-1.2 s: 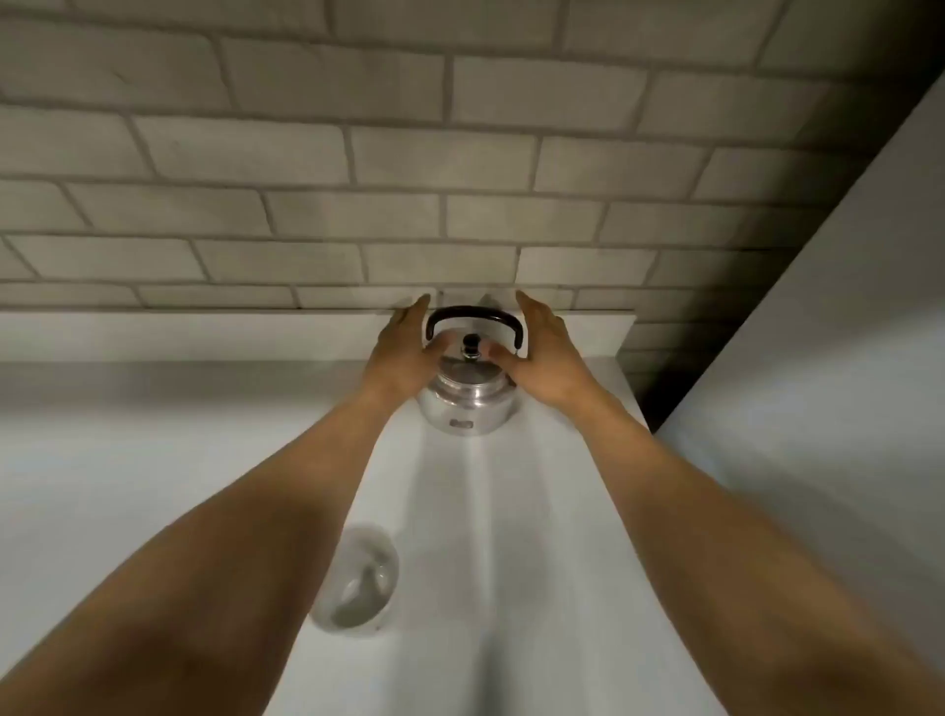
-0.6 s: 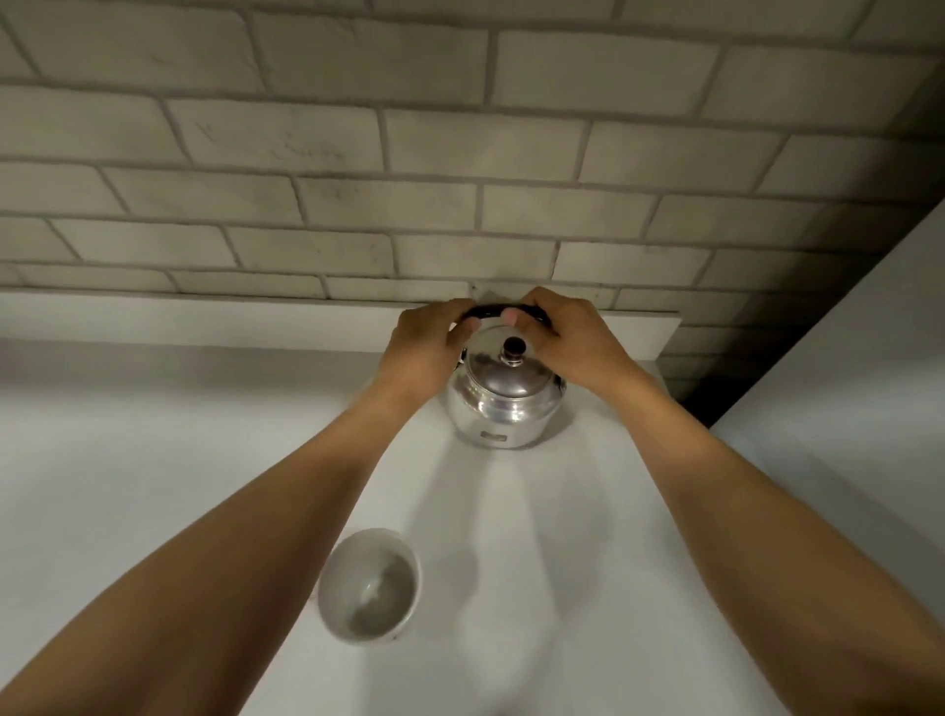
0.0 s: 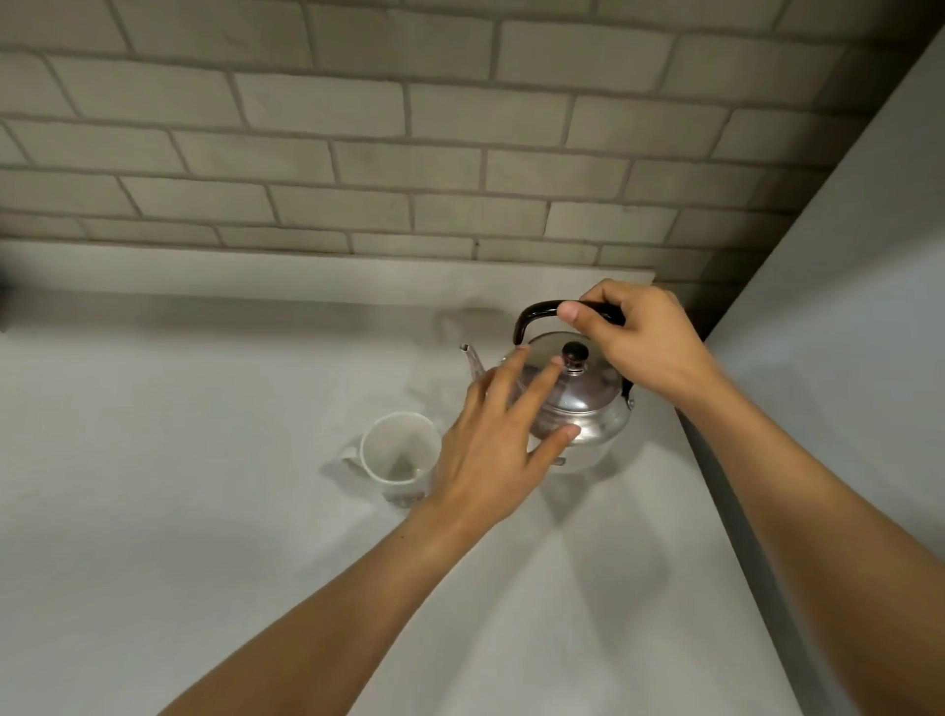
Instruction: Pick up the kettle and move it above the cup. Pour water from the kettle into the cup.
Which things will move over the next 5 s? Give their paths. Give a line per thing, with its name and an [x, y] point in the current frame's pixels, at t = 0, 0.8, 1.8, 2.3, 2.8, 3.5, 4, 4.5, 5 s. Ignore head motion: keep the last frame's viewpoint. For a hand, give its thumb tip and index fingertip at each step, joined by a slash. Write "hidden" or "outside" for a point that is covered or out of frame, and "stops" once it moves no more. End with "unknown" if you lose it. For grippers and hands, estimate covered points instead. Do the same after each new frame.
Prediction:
silver kettle with black handle: [571, 399] [556, 482] [566, 447] [566, 439] [569, 430] [568, 424] [568, 417] stops
left hand: [574, 423]/[553, 355] [545, 501]/[515, 434] [541, 466]/[504, 406] [543, 457]/[503, 401] [542, 450]/[505, 396] [540, 445]/[501, 388] stops
right hand: [561, 304]/[573, 324] [510, 383]/[530, 393] [428, 379]/[437, 371] [416, 376]/[426, 374] [414, 374]/[429, 373] [407, 372]/[426, 358] [407, 370]/[428, 360] [408, 372]/[429, 362] [402, 376]/[423, 366]

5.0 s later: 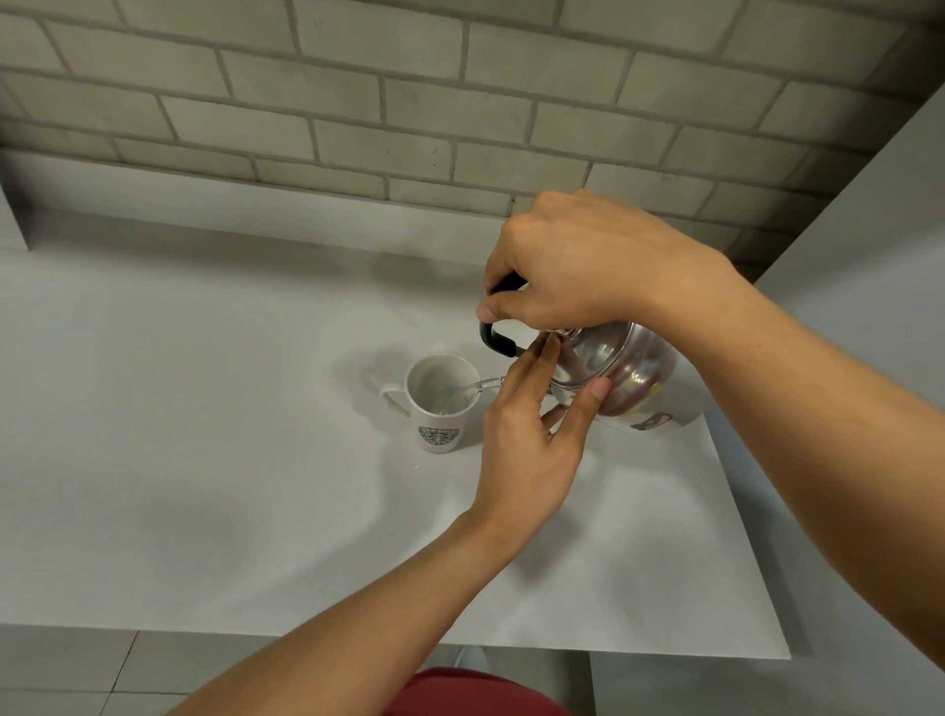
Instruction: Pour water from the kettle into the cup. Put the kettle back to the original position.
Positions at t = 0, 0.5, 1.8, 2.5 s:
silver kettle with black handle: [617, 356] [603, 384] [566, 286] [524, 266]
left hand: [592, 375]/[559, 328] [587, 401]/[557, 344] [537, 228]/[539, 230] [498, 223]/[509, 213]
right hand: [473, 303]/[488, 298] [525, 296]/[522, 295] [624, 243]/[615, 233] [565, 228]/[557, 222]

